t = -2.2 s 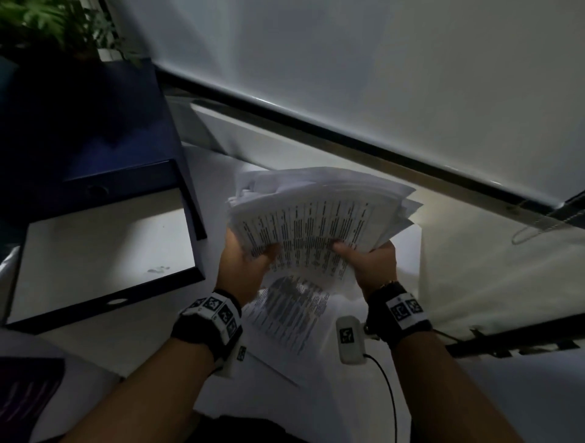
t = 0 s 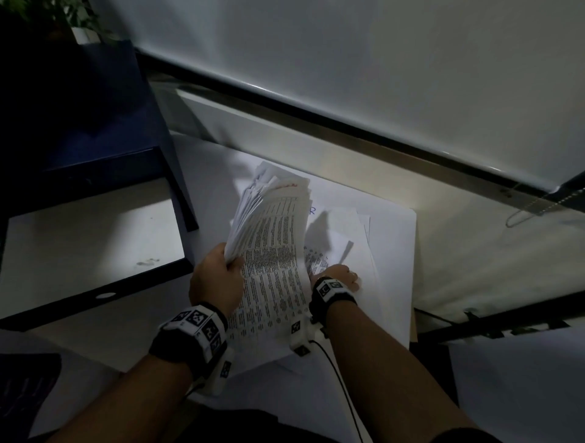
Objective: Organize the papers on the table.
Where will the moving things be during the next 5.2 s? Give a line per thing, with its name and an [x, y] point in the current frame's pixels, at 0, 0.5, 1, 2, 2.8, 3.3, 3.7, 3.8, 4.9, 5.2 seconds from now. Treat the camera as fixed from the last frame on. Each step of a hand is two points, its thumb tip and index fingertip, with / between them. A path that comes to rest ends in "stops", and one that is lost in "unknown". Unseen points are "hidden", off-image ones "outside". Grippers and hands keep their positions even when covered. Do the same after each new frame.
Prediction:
stack of printed papers: [272, 256] [270, 253] [270, 250] [268, 252] [243, 257] [270, 283] [269, 277] [269, 276] [252, 280] [280, 286]
printed sheets with table: hidden hidden [333, 249] [341, 257] [311, 273] [280, 278] [276, 271] [276, 269] hidden hidden
bunch of printed sheets marked H.R.: [352, 233] [352, 233] [352, 233] [352, 233] [352, 233] [352, 233] [337, 247] [336, 245] [319, 252] [284, 279]
left hand: [239, 254]/[236, 248] [238, 252]/[238, 249] [239, 249]/[238, 244] [236, 248]/[232, 244] [240, 265]/[237, 268] [248, 270]/[232, 262] [241, 266]/[232, 253] [241, 266]/[233, 253] [243, 272]/[229, 262] [242, 264]/[231, 264]

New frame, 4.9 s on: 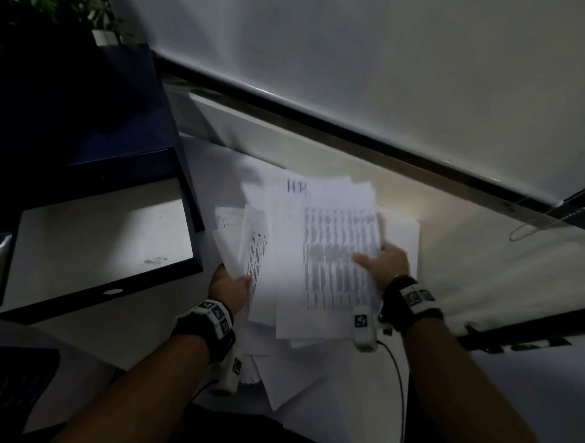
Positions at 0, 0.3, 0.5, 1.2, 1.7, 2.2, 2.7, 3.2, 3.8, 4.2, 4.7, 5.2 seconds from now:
stack of printed papers: [256, 283] [283, 290] [282, 288] [275, 288] [281, 290] [280, 295] [293, 282] [293, 286] [320, 230] [331, 204] [338, 220] [304, 281]
bunch of printed sheets marked H.R.: [327, 258] [291, 283] [286, 280] [278, 281] [283, 284] [250, 260] hidden hidden hidden hidden hidden hidden
single printed sheet marked H.R.: hidden [353, 256] [348, 256] [335, 249] [368, 206] [309, 285] [294, 277] [292, 279] hidden hidden hidden hidden
left hand: [248, 274]/[234, 264] [247, 266]/[235, 266] [253, 277]/[233, 263] [246, 278]/[229, 265] [249, 276]/[233, 262] [255, 272]/[249, 270] [267, 253]/[242, 244] [269, 261]/[252, 262] [282, 240]/[280, 220] [291, 217]/[269, 185] [299, 224]/[291, 207] [287, 259]/[271, 262]
right hand: [351, 255]/[366, 249] [320, 276]/[330, 266] [340, 270]/[365, 277] [329, 272]/[345, 265] [400, 197]/[406, 207] [336, 256]/[359, 242] [340, 259]/[354, 241] [341, 282]/[346, 276] [344, 243]/[357, 233] [352, 229]/[366, 216] [357, 231]/[369, 220] [342, 267]/[357, 250]

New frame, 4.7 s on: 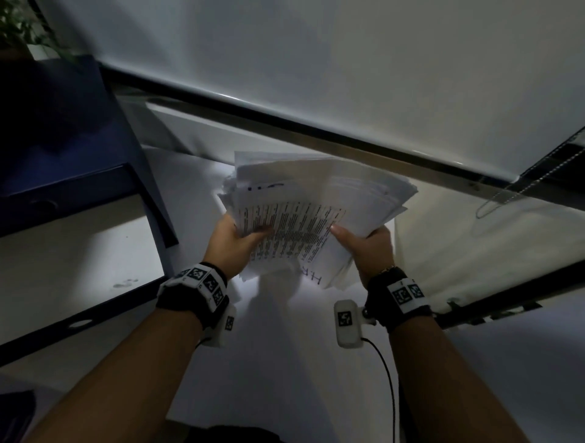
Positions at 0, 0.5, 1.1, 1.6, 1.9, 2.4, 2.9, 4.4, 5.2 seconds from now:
stack of printed papers: [311, 219] [286, 283] [282, 290] [282, 293] [281, 290] [282, 288] [279, 290] [285, 300] [288, 283]
left hand: [271, 227]/[263, 211] [266, 263]/[250, 268] [254, 238]/[235, 236] [247, 236]/[245, 243] [247, 235]/[245, 239] [243, 231]/[235, 219] [251, 261]/[233, 251] [243, 291]/[237, 289] [260, 242]/[238, 224]
right hand: [329, 228]/[341, 215] [322, 264]/[335, 245] [325, 250]/[326, 236] [333, 248]/[330, 246] [329, 244]/[325, 244] [327, 238]/[326, 238] [329, 271]/[329, 281] [328, 304]/[331, 316] [319, 239]/[329, 216]

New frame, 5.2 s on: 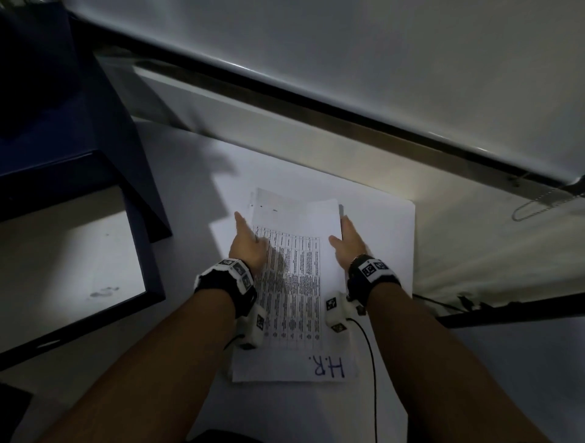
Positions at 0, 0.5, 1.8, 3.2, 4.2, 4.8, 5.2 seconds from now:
stack of printed papers: [292, 285] [316, 213] [308, 218] [307, 219] [305, 215] [294, 218] [295, 220]
left hand: [263, 238]/[238, 216] [264, 199]/[262, 181] [274, 202]/[263, 183] [272, 189]/[216, 157] [261, 169]/[246, 149] [242, 133]/[219, 136] [237, 136]/[222, 135]
right hand: [329, 237]/[341, 210] [353, 219]/[361, 209] [403, 161]/[406, 159] [343, 199]/[375, 173] [386, 171]/[382, 165] [335, 210]/[351, 198] [335, 213]/[355, 195]

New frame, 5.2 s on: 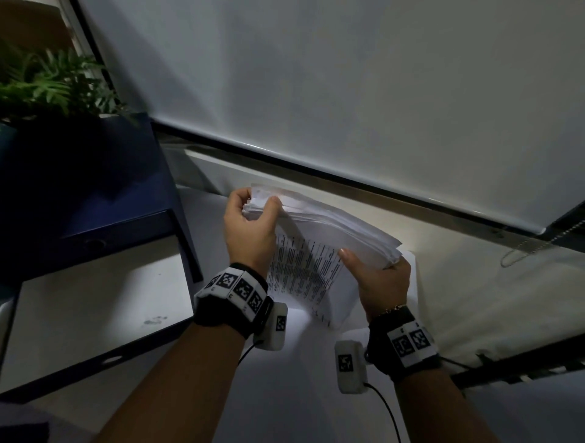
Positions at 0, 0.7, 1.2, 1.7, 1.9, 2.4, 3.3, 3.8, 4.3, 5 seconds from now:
stack of printed papers: [313, 256] [316, 261] [312, 258] [328, 242] [322, 246] [325, 258] [317, 257] [317, 250] [286, 314] [284, 313]
left hand: [274, 198]/[264, 197] [282, 229]/[263, 218] [287, 235]/[274, 221] [292, 241]/[286, 227] [292, 256]/[279, 240] [293, 262]/[276, 246] [287, 265]/[270, 244] [287, 251]/[279, 242] [266, 282]/[243, 300] [253, 291]/[240, 299]
right hand: [342, 251]/[356, 238] [343, 257]/[365, 241] [364, 223]/[386, 216] [354, 244]/[365, 237] [343, 261]/[360, 250] [341, 273]/[357, 263] [333, 279]/[348, 262] [338, 294]/[343, 282] [349, 331]/[348, 333] [344, 324]/[343, 317]

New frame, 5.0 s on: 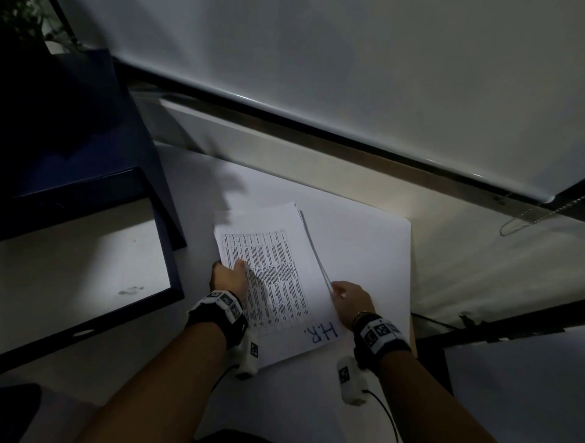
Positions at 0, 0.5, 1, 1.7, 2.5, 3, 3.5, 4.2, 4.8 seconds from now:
stack of printed papers: [272, 281] [273, 286] [293, 286] [318, 222] [307, 227] [302, 227] [300, 223] [307, 232] [306, 228]
left hand: [240, 259]/[226, 266] [233, 262]/[217, 263] [257, 266]/[251, 267] [282, 217]/[258, 191] [282, 221]/[262, 191] [272, 211]/[261, 186] [245, 142]/[234, 155] [262, 149]/[249, 166] [254, 159]/[244, 164]
right hand: [335, 292]/[333, 285] [334, 290]/[329, 297] [316, 281]/[336, 260] [340, 226]/[355, 217] [387, 170]/[380, 175] [352, 197]/[374, 177] [329, 221]/[343, 210] [342, 210]/[363, 201] [372, 191]/[364, 195]

